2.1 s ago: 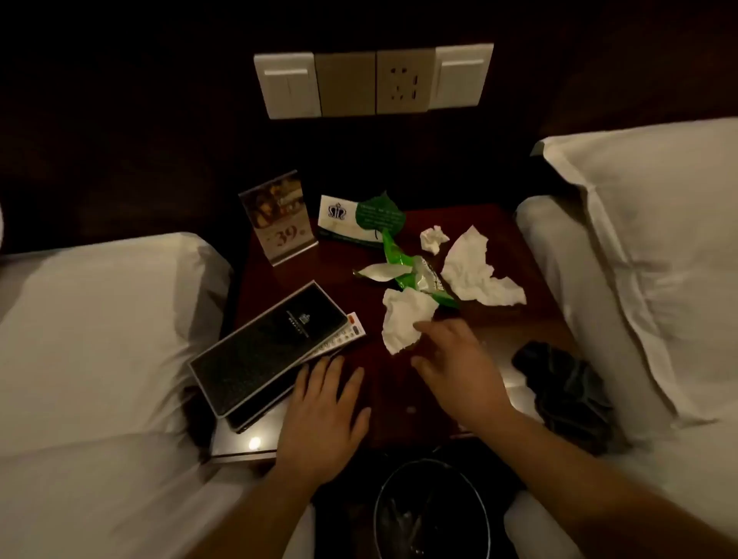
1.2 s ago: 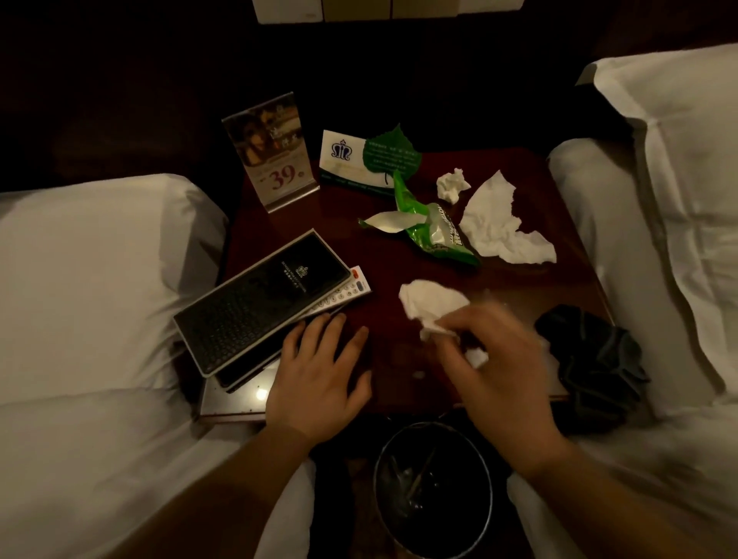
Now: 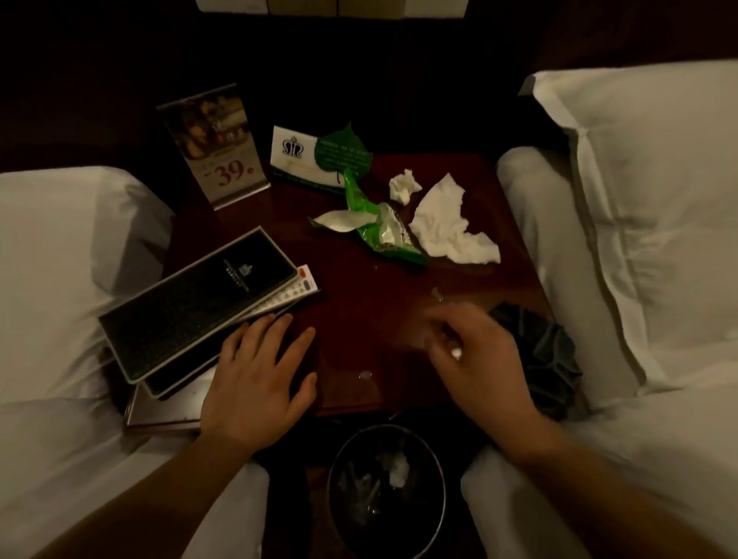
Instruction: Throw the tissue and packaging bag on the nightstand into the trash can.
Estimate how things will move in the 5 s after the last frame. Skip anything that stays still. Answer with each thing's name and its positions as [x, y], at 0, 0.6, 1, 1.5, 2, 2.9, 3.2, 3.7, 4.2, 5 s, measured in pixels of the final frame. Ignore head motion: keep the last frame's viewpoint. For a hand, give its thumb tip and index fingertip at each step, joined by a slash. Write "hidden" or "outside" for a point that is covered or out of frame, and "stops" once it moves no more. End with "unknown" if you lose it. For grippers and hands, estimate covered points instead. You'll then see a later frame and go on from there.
green packaging bag: [382, 228] [386, 213] [424, 275] [414, 491] [388, 484] [404, 479] stops
large white tissue: [447, 226] [447, 226] [447, 226] [447, 226] [447, 226] [440, 219] [447, 220] [414, 268] [379, 466] [369, 475]
right hand: [426, 335]/[419, 317] [416, 258]/[418, 256] [437, 345]/[435, 344] [408, 510]/[401, 468] [428, 514]/[413, 487] [435, 252]/[456, 217] [459, 249]/[455, 248] [435, 308]/[443, 311] [402, 510]/[391, 499] [416, 461]/[404, 442]

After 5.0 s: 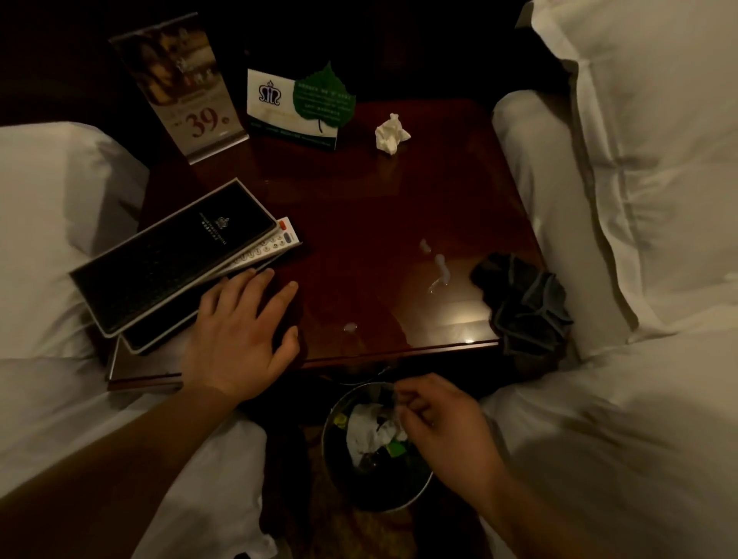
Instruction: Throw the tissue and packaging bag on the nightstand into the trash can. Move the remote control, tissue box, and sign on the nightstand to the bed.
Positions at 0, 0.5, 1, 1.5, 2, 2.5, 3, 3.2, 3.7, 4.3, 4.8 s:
small white tissue ball: [391, 134] [391, 134] [387, 134] [390, 194] [371, 409] [376, 436] hidden hidden hidden hidden hidden
black leather case with remote control: [181, 260] [181, 260] [181, 260] [181, 260] [181, 260] [181, 260] [181, 260] [181, 260] [204, 263] [199, 267] [190, 291]
white sign with green leaf: [300, 106] [300, 106] [300, 106] [300, 106] [300, 106] [300, 106] [300, 106] [300, 106] [300, 106] [299, 107] [317, 129]
left hand: [291, 329]/[282, 290] [292, 332]/[285, 295] [290, 333]/[284, 294] [291, 331]/[283, 292] [290, 330]/[283, 291] [289, 329]/[282, 290] [300, 343]/[289, 284] [257, 340]/[268, 276] [138, 261]/[108, 236] [155, 279]/[121, 260] [150, 303]/[137, 290]
right hand: [401, 410]/[389, 393] [381, 176]/[381, 142] [390, 156]/[386, 130] [385, 227]/[390, 189] [381, 433]/[365, 412] [386, 442]/[372, 421] [363, 374]/[356, 339] [326, 312]/[328, 277] [328, 195]/[351, 163] [315, 112]/[345, 99] [349, 136]/[350, 135]

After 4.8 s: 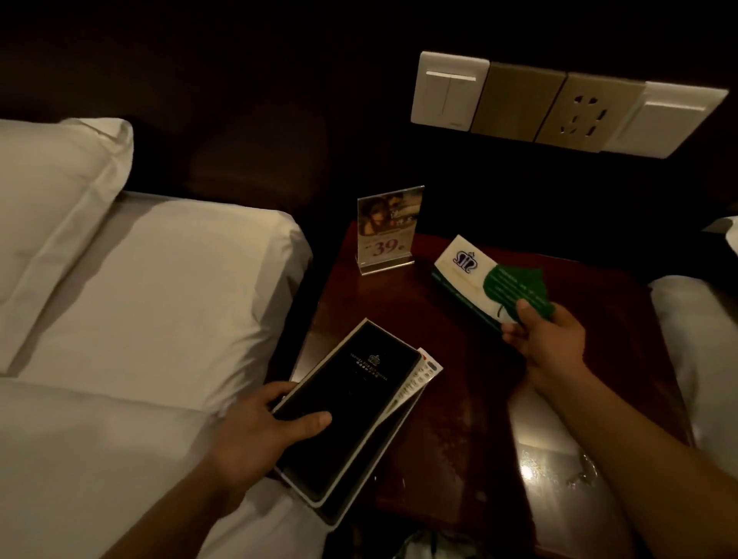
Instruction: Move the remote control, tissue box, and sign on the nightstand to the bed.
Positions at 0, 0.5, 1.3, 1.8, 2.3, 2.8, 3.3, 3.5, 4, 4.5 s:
black leather case with remote control: [352, 413] [197, 477] outside outside outside outside hidden hidden hidden hidden
white sign with green leaf: [490, 288] [362, 334] outside outside outside outside outside outside outside outside
left hand: [329, 425]/[314, 400] [151, 540]/[124, 495] unknown
right hand: [520, 305]/[521, 302] [398, 354]/[396, 346] outside outside outside outside outside unknown

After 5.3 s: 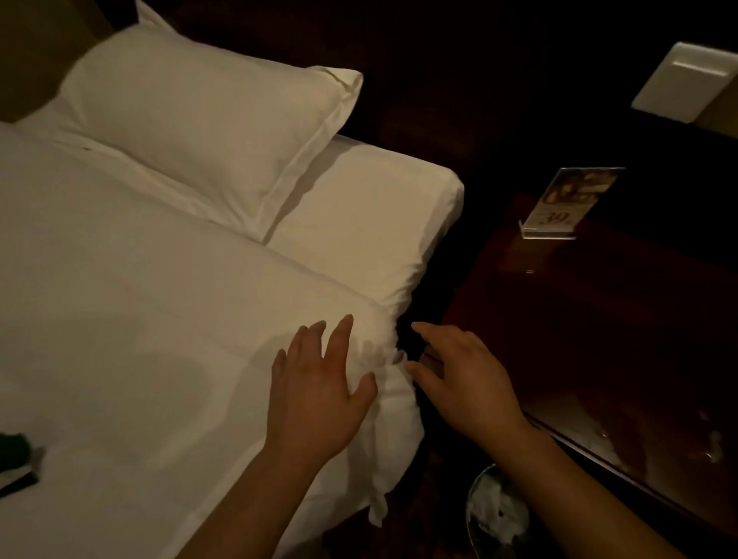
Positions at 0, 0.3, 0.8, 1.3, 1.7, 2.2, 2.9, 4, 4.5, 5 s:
acrylic 39 price sign: [567, 204] [567, 204] [567, 204] [567, 204] [565, 205] [538, 238] [369, 302] outside outside outside
left hand: [371, 372]/[345, 316] [411, 354]/[394, 308] [502, 318]/[490, 283] [506, 315]/[491, 283] [504, 317]/[489, 287] [505, 290]/[464, 264] [344, 331]/[359, 325] outside outside outside
right hand: [408, 361]/[414, 320] [446, 349]/[456, 315] [515, 319]/[525, 297] [574, 225]/[616, 202] [575, 215]/[578, 212] [553, 248]/[546, 246] [401, 299]/[394, 304] [65, 502]/[55, 468] [78, 518]/[74, 481] [53, 482]/[61, 442]

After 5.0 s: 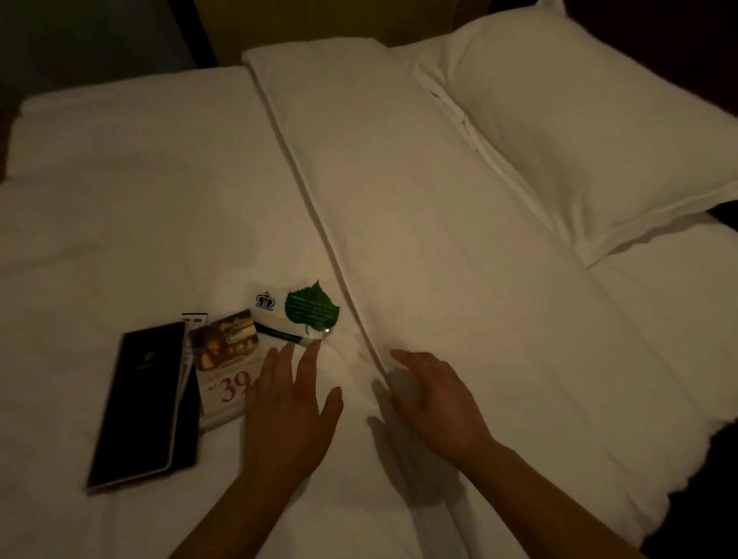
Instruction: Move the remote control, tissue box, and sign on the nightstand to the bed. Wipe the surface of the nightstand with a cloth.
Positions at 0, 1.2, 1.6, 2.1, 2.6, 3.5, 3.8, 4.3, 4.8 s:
left hand: [337, 385]/[308, 349] outside outside outside outside outside stops
right hand: [386, 383]/[392, 348] outside outside outside outside outside outside outside outside

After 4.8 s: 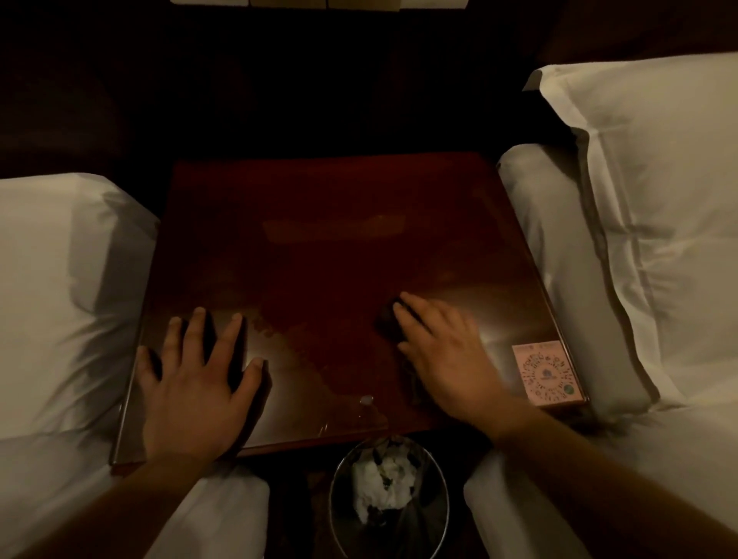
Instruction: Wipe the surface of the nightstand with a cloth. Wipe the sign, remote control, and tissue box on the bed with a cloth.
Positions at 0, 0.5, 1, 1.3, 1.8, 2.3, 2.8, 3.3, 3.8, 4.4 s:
dark cloth: [409, 343] [371, 386] [376, 381] [324, 379] [300, 337] [278, 297] [346, 272] [261, 342] [6, 509] hidden
left hand: [252, 360]/[233, 319] [254, 360]/[234, 318] [254, 358]/[233, 316] [254, 358]/[233, 318] [253, 360]/[235, 319] [227, 361]/[213, 343] [230, 362]/[215, 344] [229, 360]/[217, 348] [27, 504]/[52, 454] outside
right hand: [404, 342]/[402, 307] [363, 405]/[356, 367] [375, 324]/[378, 318] [319, 424]/[320, 377] [299, 366]/[287, 326] [300, 299]/[295, 277] [355, 299]/[364, 269] [306, 368]/[302, 328] [159, 458]/[115, 436] outside

